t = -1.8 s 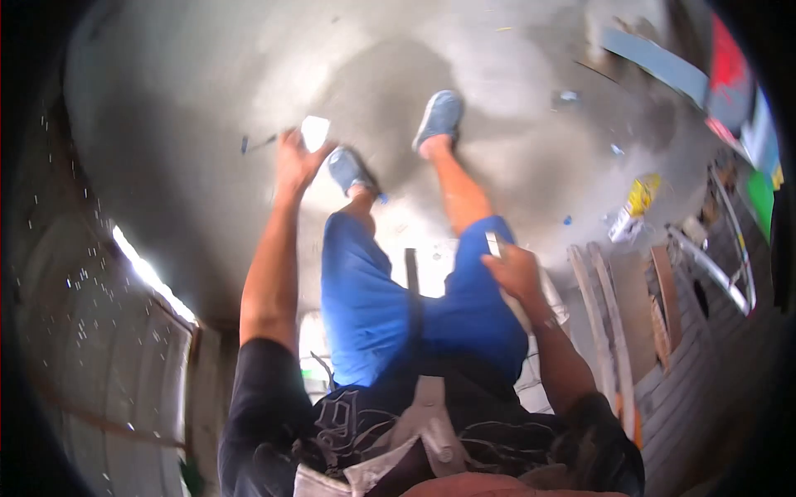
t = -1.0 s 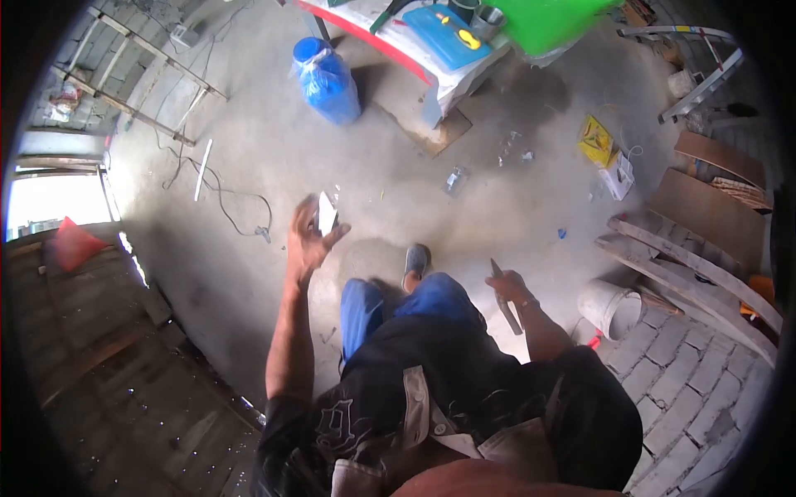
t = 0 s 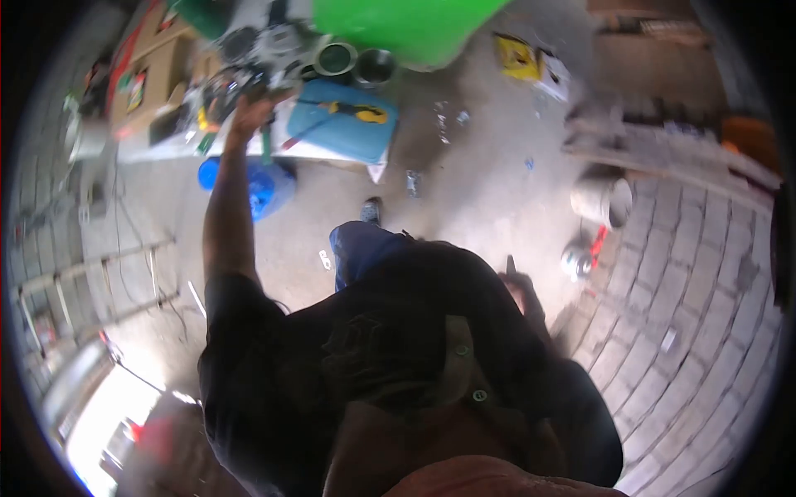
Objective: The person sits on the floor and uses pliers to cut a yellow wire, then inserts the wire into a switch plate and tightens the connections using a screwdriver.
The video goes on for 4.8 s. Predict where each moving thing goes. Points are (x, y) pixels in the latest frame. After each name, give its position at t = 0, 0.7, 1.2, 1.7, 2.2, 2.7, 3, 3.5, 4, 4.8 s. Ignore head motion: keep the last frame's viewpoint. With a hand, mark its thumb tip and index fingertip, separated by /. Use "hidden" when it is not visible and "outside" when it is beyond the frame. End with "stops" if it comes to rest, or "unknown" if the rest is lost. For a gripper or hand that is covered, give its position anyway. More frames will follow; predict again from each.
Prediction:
pliers with cream handles: (512, 273) (553, 236) (613, 173) (637, 118) (633, 49) outside outside outside outside outside
white switch plate with black switches: (255, 84) (497, 60) (672, 115) (645, 16) outside outside outside outside outside outside
left hand: (272, 100)/(284, 93) (386, 83)/(372, 22) (624, 93)/(601, 82) (608, 7)/(604, 16) outside outside outside outside outside outside
right hand: (500, 273)/(502, 283) (544, 220)/(548, 231) (620, 156)/(609, 161) (642, 112)/(632, 111) (639, 48)/(625, 39) outside outside outside outside outside

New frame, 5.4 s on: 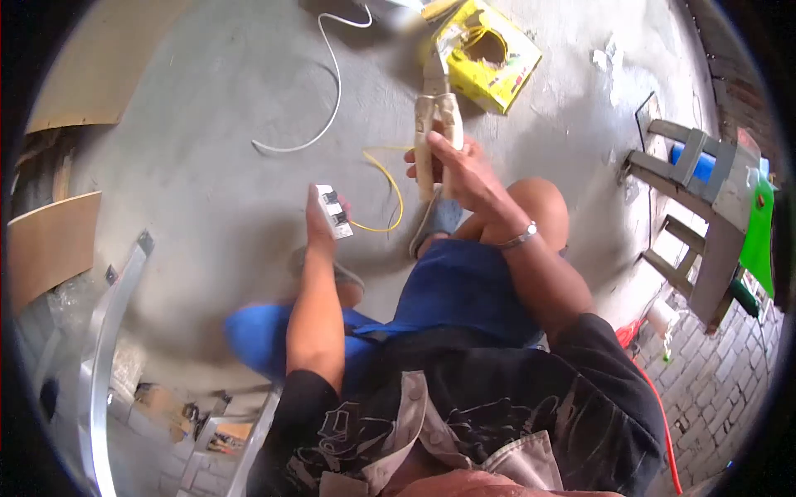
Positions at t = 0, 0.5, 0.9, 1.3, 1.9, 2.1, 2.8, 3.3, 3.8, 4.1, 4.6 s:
pliers with cream handles: (437, 112) (455, 4) (521, 16) (609, 116) (589, 84) (573, 73) (575, 74) (595, 96) (544, 93) stops
white switch plate with black switches: (332, 211) (412, 105) (502, 87) (457, 28) (454, 37) (466, 30) stops
yellow wire: (397, 199) (303, 63) (460, 118) (450, 146) (454, 140) (420, 126) (447, 103) (487, 128) (480, 116) (475, 126) (478, 124)
left hand: (313, 184)/(334, 190) (392, 51)/(433, 82) (531, 61)/(521, 94) outside/(476, 23) (450, 13)/(441, 18) (502, 32)/(497, 40) (531, 31)/(530, 35) (546, 63)/(545, 67) (546, 54)/(542, 60) (540, 53)/(536, 57) (544, 57)/(543, 60)
right hand: (431, 133)/(419, 139) (457, 18)/(425, 25) (524, 24)/(502, 26) (611, 114)/(594, 111) (587, 90)/(568, 88) (573, 79)/(551, 81) (577, 83)/(555, 77) (585, 117)/(605, 104) (541, 116)/(525, 114) (533, 116)/(535, 97) (537, 120)/(543, 101)

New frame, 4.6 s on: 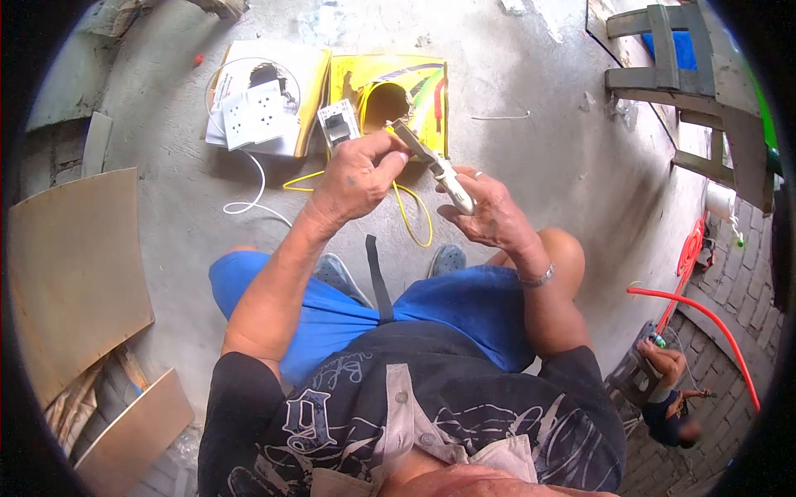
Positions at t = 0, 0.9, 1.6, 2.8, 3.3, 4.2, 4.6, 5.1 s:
pliers with cream handles: (435, 165) (438, 169) (434, 165) (415, 119) (415, 119) (415, 119) hidden hidden
right hand: (449, 213)/(444, 186) (451, 208)/(439, 185) (452, 197)/(446, 173) (597, 341)/(585, 336) outside/(585, 487) (767, 296)/(750, 303) unknown

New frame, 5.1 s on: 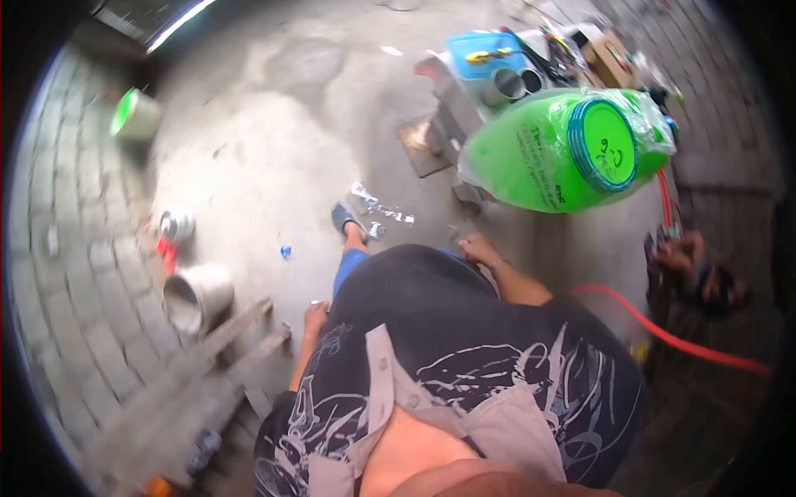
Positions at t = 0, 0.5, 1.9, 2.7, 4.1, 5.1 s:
short yellow-handled screwdriver: (483, 56) (483, 56) (476, 13) (535, 30) (580, 31) hidden
long black-handled screwdriver: hidden hidden hidden (566, 43) (578, 25) (326, 23)
left hand: (326, 306)/(327, 303) (234, 126)/(236, 131) outside (565, 40)/(566, 43) (563, 16)/(567, 22) (383, 5)/(377, 14)
right hand: (460, 243)/(466, 249) (435, 67)/(445, 75) (465, 11)/(492, 20) (527, 25)/(542, 42) (561, 7)/(570, 21) (296, 45)/(316, 37)

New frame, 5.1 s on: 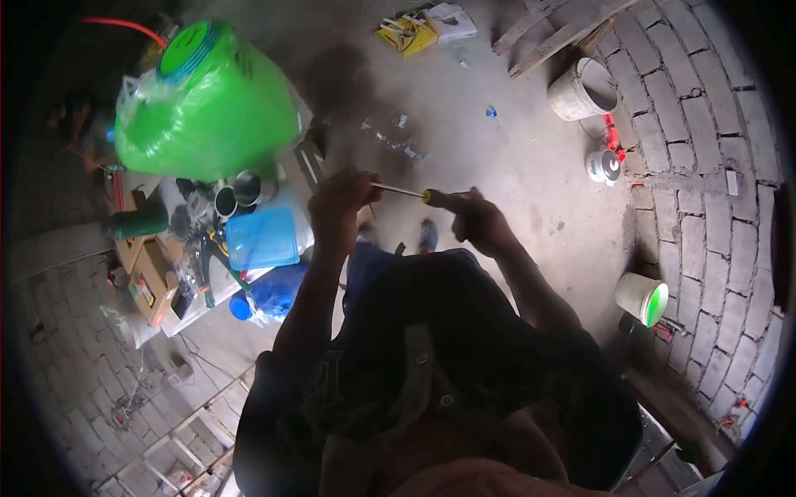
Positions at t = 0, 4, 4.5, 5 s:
right hand: (470, 189)/(448, 211) outside outside outside

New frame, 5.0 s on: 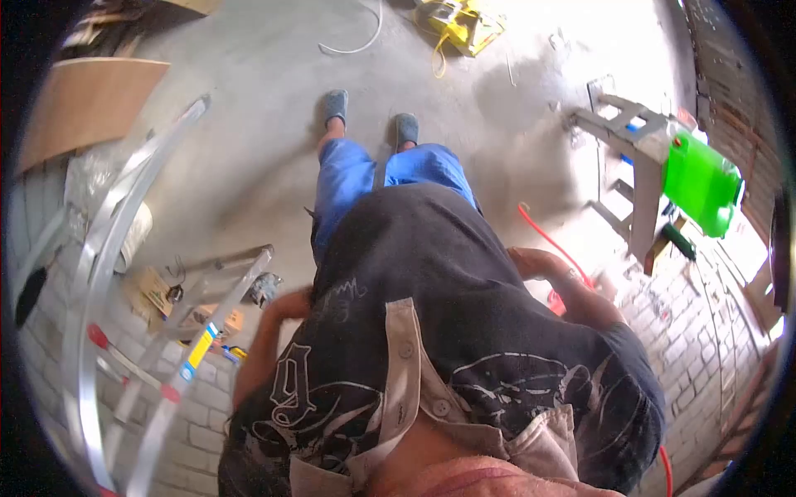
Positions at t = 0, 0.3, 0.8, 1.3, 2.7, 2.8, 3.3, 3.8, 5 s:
yellow wire: (439, 57) (439, 57) (439, 57) (439, 57) (432, 41) (430, 42) (435, 41) (459, 29) (472, 42)
long black-handled screwdriver: hidden hidden (499, 180) (499, 42) (459, 47) stops
right hand: (499, 276)/(490, 266) (441, 199)/(446, 195) (486, 190)/(484, 199) (492, 45)/(493, 52) (473, 27)/(481, 34) (472, 30)/(479, 34) (475, 30)/(479, 26) (481, 32)/(482, 24) (488, 32)/(480, 31)

